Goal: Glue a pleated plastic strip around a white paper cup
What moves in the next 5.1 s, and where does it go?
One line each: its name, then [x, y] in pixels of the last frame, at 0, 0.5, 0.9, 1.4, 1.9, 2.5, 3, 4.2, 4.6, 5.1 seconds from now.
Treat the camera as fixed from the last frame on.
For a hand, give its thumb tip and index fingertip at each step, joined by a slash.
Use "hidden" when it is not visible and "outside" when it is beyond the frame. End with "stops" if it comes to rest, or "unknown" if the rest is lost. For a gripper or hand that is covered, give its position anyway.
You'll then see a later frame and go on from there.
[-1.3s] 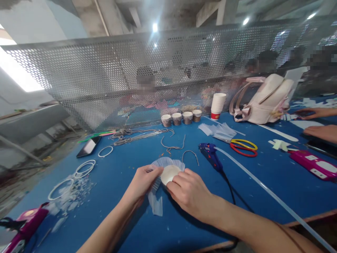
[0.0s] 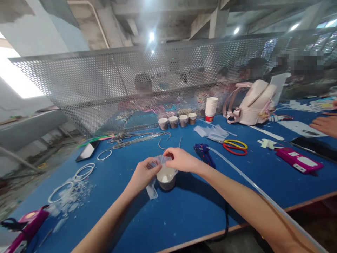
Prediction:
translucent pleated plastic strip: [156, 167] [153, 174] [154, 173] [154, 170] [154, 171] [154, 168] stops
left hand: [161, 166]/[161, 166] [157, 172]/[157, 173] [155, 168]/[157, 170] [156, 164]/[153, 165] [157, 168]/[155, 166] [153, 167]/[160, 160] [161, 170]/[159, 167] [159, 168]/[161, 168] stops
right hand: [167, 163]/[163, 159] [163, 159]/[161, 165] [163, 160]/[160, 167] [162, 160]/[159, 163] [158, 159]/[157, 161] [172, 178]/[170, 182] [175, 172]/[172, 175] [178, 171]/[173, 175] [192, 188]/[181, 190] [206, 158]/[207, 154]

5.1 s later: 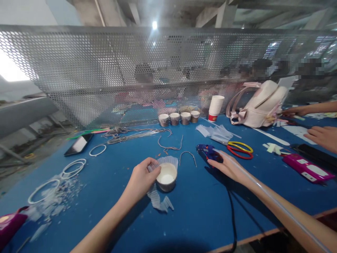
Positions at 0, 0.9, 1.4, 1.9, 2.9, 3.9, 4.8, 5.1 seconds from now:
translucent pleated plastic strip: [156, 168] [151, 170] [153, 175] [152, 170] [156, 165] [154, 169] stops
blue hot glue gun: [209, 154] [215, 149] [214, 151] [214, 153] [181, 185] [175, 184] stops
left hand: [160, 167]/[159, 168] [154, 180]/[157, 161] [153, 185]/[160, 156] [152, 173]/[161, 168] [164, 162]/[167, 165] stops
right hand: [210, 160]/[210, 156] [211, 155]/[208, 158] [211, 157]/[207, 159] [209, 159]/[206, 162] [192, 194]/[187, 193] [186, 187]/[181, 187] stops

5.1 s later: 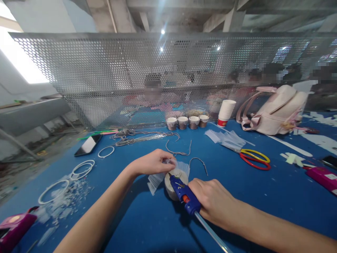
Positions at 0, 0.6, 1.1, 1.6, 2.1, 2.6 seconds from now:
blue hot glue gun: [185, 195] [186, 194] [184, 195] [185, 195] [201, 191] [213, 169]
left hand: [173, 168]/[174, 172] [173, 168]/[174, 172] [172, 168]/[173, 173] [174, 169]/[172, 172] [174, 170]/[174, 171] [172, 176]/[175, 171]
right hand: [197, 197]/[193, 197] [197, 195]/[194, 196] [196, 197]/[193, 198] [203, 198]/[195, 199] [202, 198]/[205, 202] [209, 183]/[209, 189]

